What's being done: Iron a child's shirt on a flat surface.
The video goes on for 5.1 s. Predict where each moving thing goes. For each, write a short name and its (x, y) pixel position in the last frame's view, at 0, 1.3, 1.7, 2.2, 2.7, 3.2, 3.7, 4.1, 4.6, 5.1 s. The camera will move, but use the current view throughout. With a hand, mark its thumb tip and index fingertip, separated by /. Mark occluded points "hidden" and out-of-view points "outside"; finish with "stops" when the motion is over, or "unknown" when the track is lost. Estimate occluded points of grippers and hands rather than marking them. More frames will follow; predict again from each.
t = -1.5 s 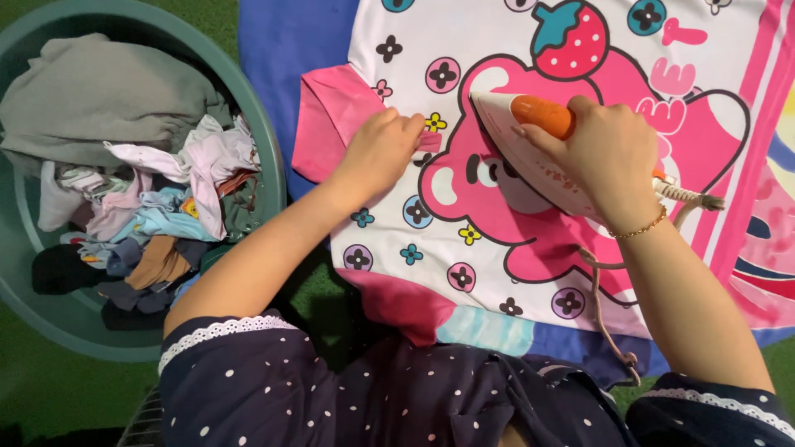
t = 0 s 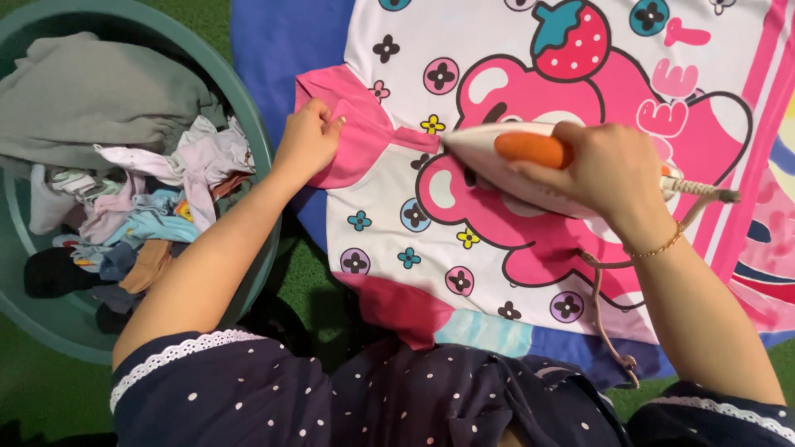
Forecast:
white iron with orange handle: (553, 168) (505, 180) (530, 230) (488, 231) (446, 253) (437, 272) (430, 284) (544, 298) (596, 307) (602, 302)
pink and white bear shirt: (540, 161) (546, 165) (556, 170) (550, 169) (546, 170) (544, 167) (544, 163) (547, 166) (538, 186) (544, 179)
left hand: (342, 118)/(327, 124) (359, 79)/(334, 54) (389, 136)/(337, 133) (377, 134)/(368, 98) (364, 140)/(369, 92) (367, 131)/(367, 92) (374, 134)/(359, 109) (357, 126)/(356, 105) (344, 194)/(325, 191) (367, 286)/(355, 263)
right hand: (517, 167)/(560, 145) (463, 178)/(512, 168) (488, 259)/(529, 234) (442, 259)/(486, 232) (401, 284)/(441, 251) (394, 303)/(428, 269) (389, 321)/(419, 283) (509, 314)/(551, 286) (562, 332)/(603, 310) (564, 344)/(601, 310)

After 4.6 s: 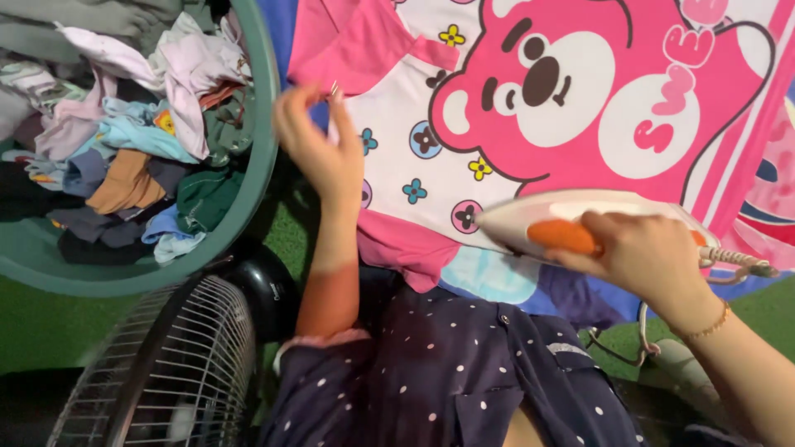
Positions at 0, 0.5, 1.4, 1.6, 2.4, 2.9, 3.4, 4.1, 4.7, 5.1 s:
white iron with orange handle: (590, 233) (598, 226) (409, 173) (408, 163) (413, 168) (505, 220) (582, 218) (570, 3) outside outside
pink and white bear shirt: (547, 106) (546, 109) (540, 106) (543, 110) (536, 108) (532, 111) (546, 100) (564, 68) (564, 75) (560, 78)
left hand: (338, 93)/(318, 87) (354, 210)/(341, 189) (350, 272)/(351, 271) (349, 275)/(352, 274) (347, 275)/(355, 267) (357, 245)/(365, 217) (365, 217)/(345, 215) (440, 36)/outside outside outside
right hand: (554, 257)/(595, 237) (556, 267)/(594, 236) (352, 184)/(397, 162) (356, 173)/(398, 157) (363, 177)/(410, 157) (465, 249)/(506, 218) (540, 229)/(584, 209) outside outside outside

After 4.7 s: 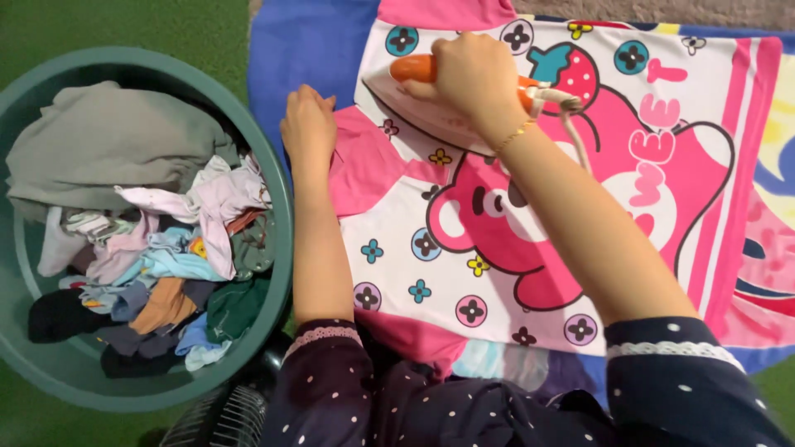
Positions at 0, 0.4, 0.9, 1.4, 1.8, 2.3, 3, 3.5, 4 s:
white iron with orange handle: (447, 97) (440, 96) (435, 68) (514, 105) (638, 165) (673, 150) (595, 88) (582, 244) (542, 135)
left hand: (332, 95)/(316, 100) (336, 124)/(324, 129) (335, 129)/(325, 137) (334, 124)/(321, 137) (394, 103)/(362, 78) (443, 87)/(419, 39) (373, 67)/(370, 43) (340, 61)/(357, 51) (329, 65)/(347, 58)
right hand: (403, 92)/(445, 69) (393, 97)/(437, 77) (394, 38)/(438, 36) (472, 77)/(521, 74) (605, 135)/(656, 129) (643, 123)/(687, 129) (572, 64)/(611, 48) (532, 259)/(580, 246) (506, 116)/(550, 111)

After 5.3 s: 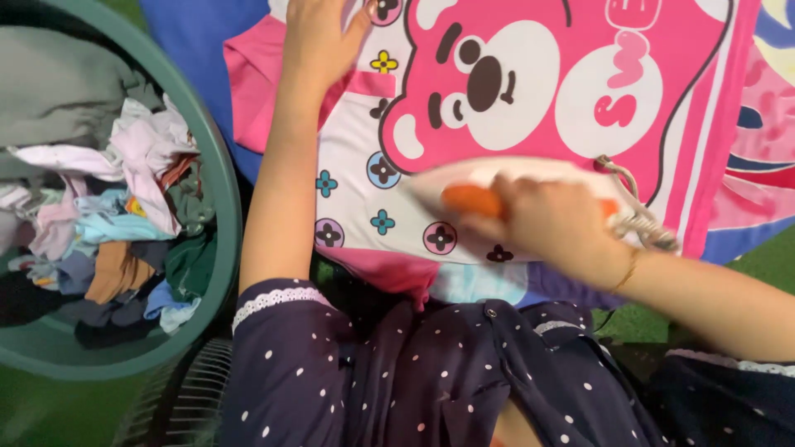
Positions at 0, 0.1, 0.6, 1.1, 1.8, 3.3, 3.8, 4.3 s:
white iron with orange handle: (515, 205) (577, 151) (699, 128) outside outside hidden outside outside
right hand: (469, 222)/(514, 195) (547, 145)/(601, 131) (672, 106)/(725, 98) outside outside unknown

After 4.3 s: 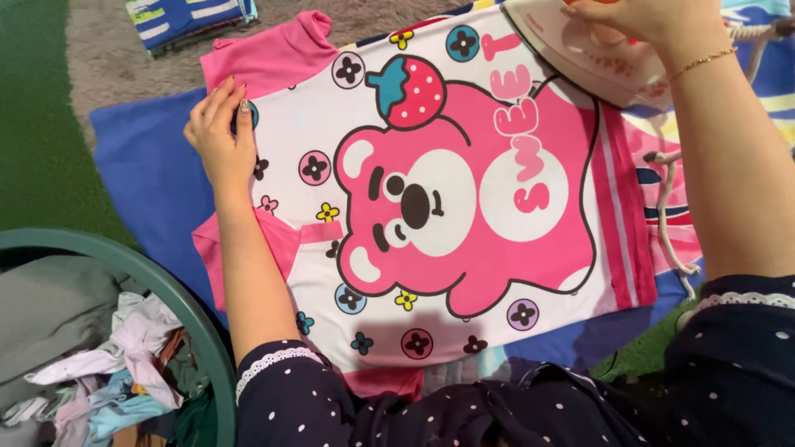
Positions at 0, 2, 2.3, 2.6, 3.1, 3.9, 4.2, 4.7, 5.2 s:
white iron with orange handle: (596, 47) hidden (652, 70) (646, 74) (636, 81) (602, 108) (587, 120) (575, 190) (590, 223)
left hand: (248, 106)/(244, 91) (253, 108)/(247, 92) (254, 109)/(248, 94) (254, 110)/(250, 94) (256, 111)/(251, 97) (364, 142)/(329, 110) (290, 157)/(258, 130) (285, 161)/(252, 137) (287, 164)/(256, 140)

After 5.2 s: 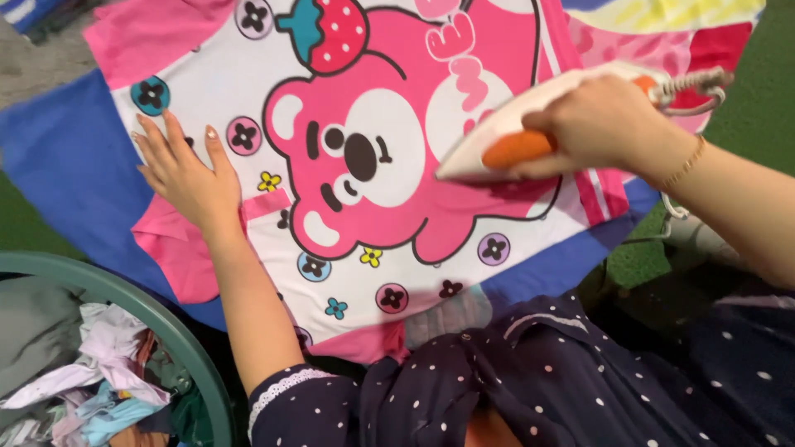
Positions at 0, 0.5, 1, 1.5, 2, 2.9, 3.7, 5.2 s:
white iron with orange handle: (547, 128) (569, 177) (607, 224) (539, 249) (679, 167) (650, 186) (539, 207) hidden
left hand: (211, 131)/(166, 110) (265, 142)/(232, 122) (305, 165)/(270, 144) (302, 164)/(268, 145) (301, 167)/(269, 148) (296, 169)/(267, 158) (289, 168)/(264, 149) (166, 237)/(165, 196)
right hand: (517, 176)/(548, 129) (540, 219)/(566, 178) (592, 282)/(595, 229) (511, 304)/(536, 254) (662, 209)/(699, 162) (634, 238)/(656, 186) (499, 229)/(536, 189) unknown

